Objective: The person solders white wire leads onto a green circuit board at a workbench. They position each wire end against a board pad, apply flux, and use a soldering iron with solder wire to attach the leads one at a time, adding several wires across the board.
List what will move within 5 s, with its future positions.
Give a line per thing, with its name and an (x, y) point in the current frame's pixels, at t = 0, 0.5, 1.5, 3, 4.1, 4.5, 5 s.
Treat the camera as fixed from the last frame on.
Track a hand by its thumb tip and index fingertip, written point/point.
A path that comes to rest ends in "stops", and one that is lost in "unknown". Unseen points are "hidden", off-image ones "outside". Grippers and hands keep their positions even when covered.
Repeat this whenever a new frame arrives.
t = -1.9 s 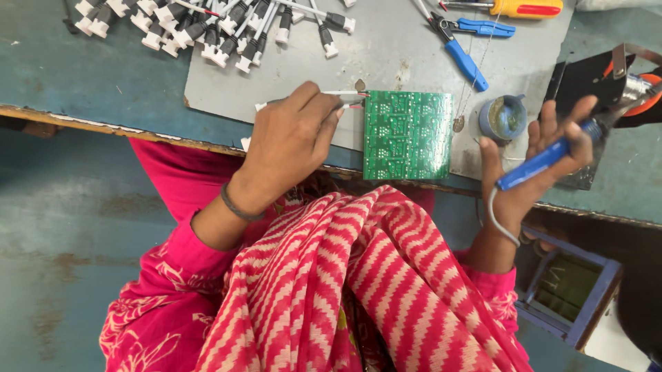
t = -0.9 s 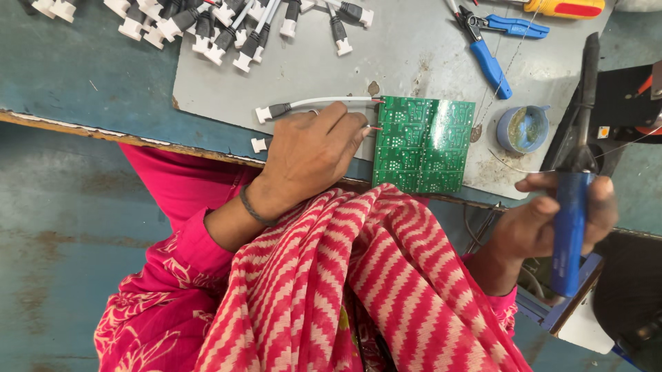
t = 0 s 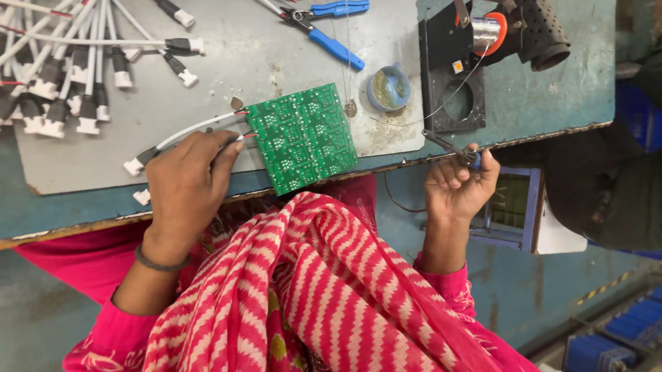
blue-handled soldering iron: (468, 157) (474, 136) (414, 121) (407, 128) (433, 117) (479, 138) (450, 185)
white wire lead with black and white connector: (144, 196) (160, 188) (168, 184) (169, 184) (168, 184) (156, 193) (139, 200)
left hand: (240, 145)/(230, 139) (257, 130)/(246, 126) (266, 133)/(258, 121) (257, 136)/(258, 118) (258, 133)/(259, 120) (254, 143)/(248, 135) (237, 148)/(229, 143)
right hand: (488, 153)/(476, 149) (504, 134)/(482, 127) (421, 114)/(435, 100) (415, 121)/(436, 106) (452, 104)/(458, 97) (501, 133)/(495, 127) (465, 184)/(463, 177)

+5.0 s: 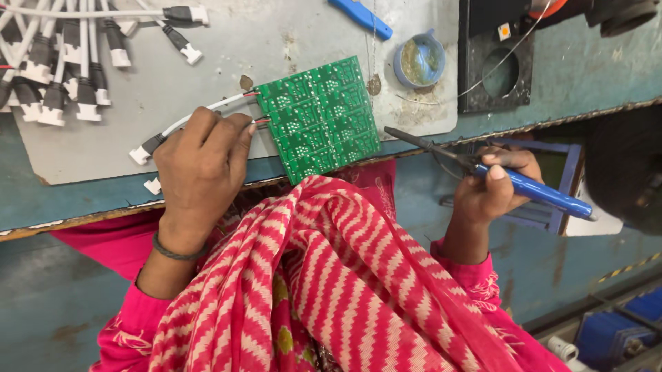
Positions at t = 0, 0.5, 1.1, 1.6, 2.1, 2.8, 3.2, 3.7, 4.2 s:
blue-handled soldering iron: (484, 170) (475, 157) (480, 146) (516, 123) (432, 111) (442, 111) (435, 117) (429, 123) (454, 121)
white wire lead with black and white connector: (154, 186) (153, 187) (155, 186) (148, 178) (139, 177) (141, 176) (142, 176) (140, 176) (145, 176)
left hand: (252, 129)/(243, 124) (247, 129)/(236, 126) (254, 130)/(244, 126) (272, 118)/(262, 111) (280, 114)/(270, 105) stops
right hand: (501, 171)/(500, 162) (492, 154)/(491, 149) (490, 140)/(490, 135) (538, 119)/(534, 107) (443, 101)/(444, 95) (454, 100)/(462, 91) (446, 107)/(455, 97) (436, 112)/(437, 107) (472, 115)/(475, 107)

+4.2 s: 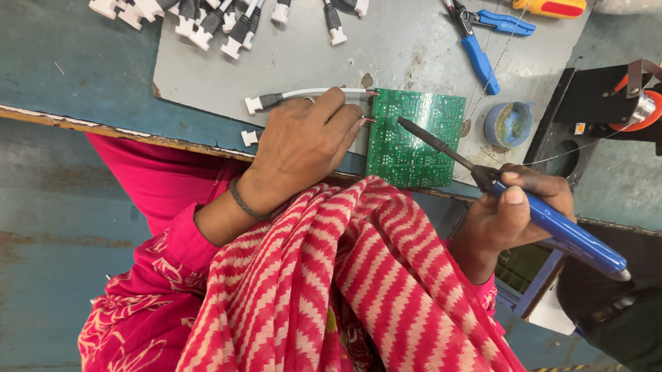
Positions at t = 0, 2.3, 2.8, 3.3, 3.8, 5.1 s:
blue-handled soldering iron: (501, 190) (563, 218) (543, 217) (533, 212) (539, 221) (568, 209)
white wire lead with black and white connector: (251, 137) hidden (235, 131) stops
white wire lead with black and white connector: hidden hidden (405, 163) (406, 120) (447, 14) (361, 135)
right hand: (522, 192)/(520, 185) (537, 253)/(564, 237) (467, 225)/(515, 236) (458, 214)/(508, 227) (467, 221)/(508, 236) (517, 224)/(554, 225)

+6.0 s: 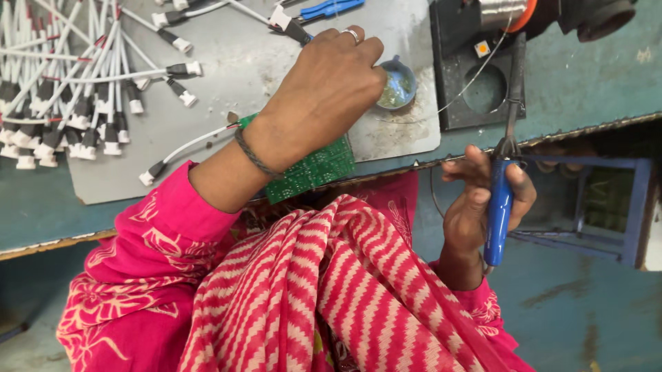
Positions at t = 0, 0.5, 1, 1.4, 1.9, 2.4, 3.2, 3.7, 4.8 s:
blue-handled soldering iron: (507, 155) (509, 154) (500, 153) (518, 145) (506, 166) (504, 151) (489, 133) (436, 147) (408, 153)
white wire lead with black and white connector: (296, 31) (315, 25) (290, 105) (221, 185) (212, 188) (238, 173) (222, 174) stops
left hand: (358, 84)/(354, 85) (367, 86)/(363, 85) (338, 123)/(335, 112) (263, 176)/(257, 169) (250, 179)/(243, 174) (233, 177)/(224, 176) (259, 163)/(251, 157) stops
right hand: (480, 195)/(511, 170) (483, 191)/(514, 170) (491, 199)/(524, 164) (514, 184)/(549, 141) (524, 165)/(524, 155) (518, 146)/(519, 139) (515, 127)/(519, 115) (450, 138)/(474, 119) (411, 141)/(416, 132)

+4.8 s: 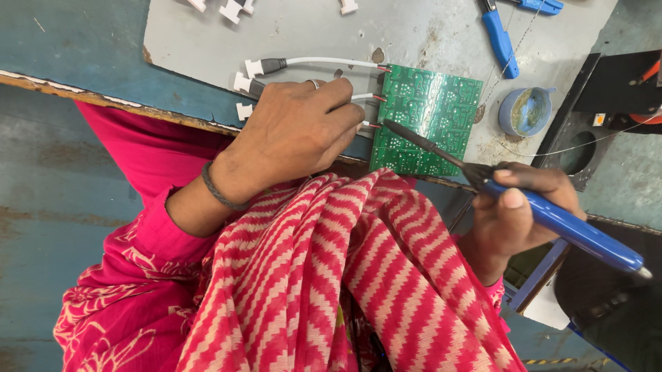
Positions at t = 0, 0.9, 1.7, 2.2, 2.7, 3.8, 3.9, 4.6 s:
blue-handled soldering iron: (502, 192) (503, 194) (496, 201) (508, 199) (494, 203) (558, 232) (549, 224) (558, 216)
left hand: (353, 127)/(350, 118) (354, 123)/(353, 114) (356, 118)/(351, 112) (358, 119)/(348, 113) (356, 116)/(350, 112) (341, 125)/(335, 119) (340, 126)/(333, 120) (358, 129)/(339, 113)
right hand: (520, 188)/(513, 176) (517, 191)/(510, 182) (500, 193)/(495, 181) (523, 196)/(513, 182) (489, 194)/(490, 181) (574, 235)/(569, 225) (567, 229)/(563, 219) (576, 220)/(571, 210)

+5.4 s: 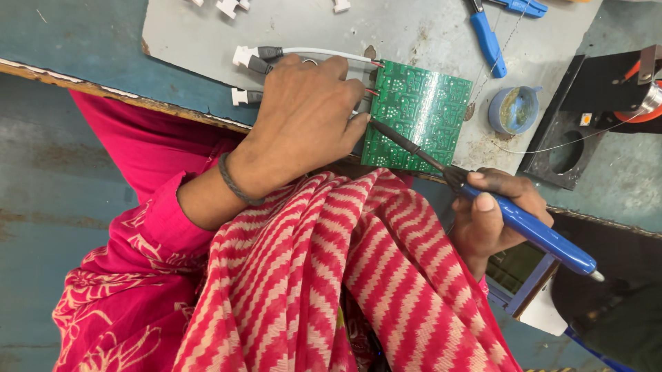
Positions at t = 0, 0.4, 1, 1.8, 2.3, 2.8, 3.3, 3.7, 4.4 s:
blue-handled soldering iron: (476, 194) (478, 196) (476, 195) (476, 196) (486, 200) (485, 199) (477, 203) (484, 201) (492, 205)
right hand: (488, 195)/(481, 177) (489, 196)/(486, 179) (482, 192)/(478, 175) (478, 191)/(476, 174) (485, 190)/(484, 176) (483, 190)/(479, 173) (471, 193)/(471, 177) (484, 192)/(481, 173) (489, 198)/(487, 176)

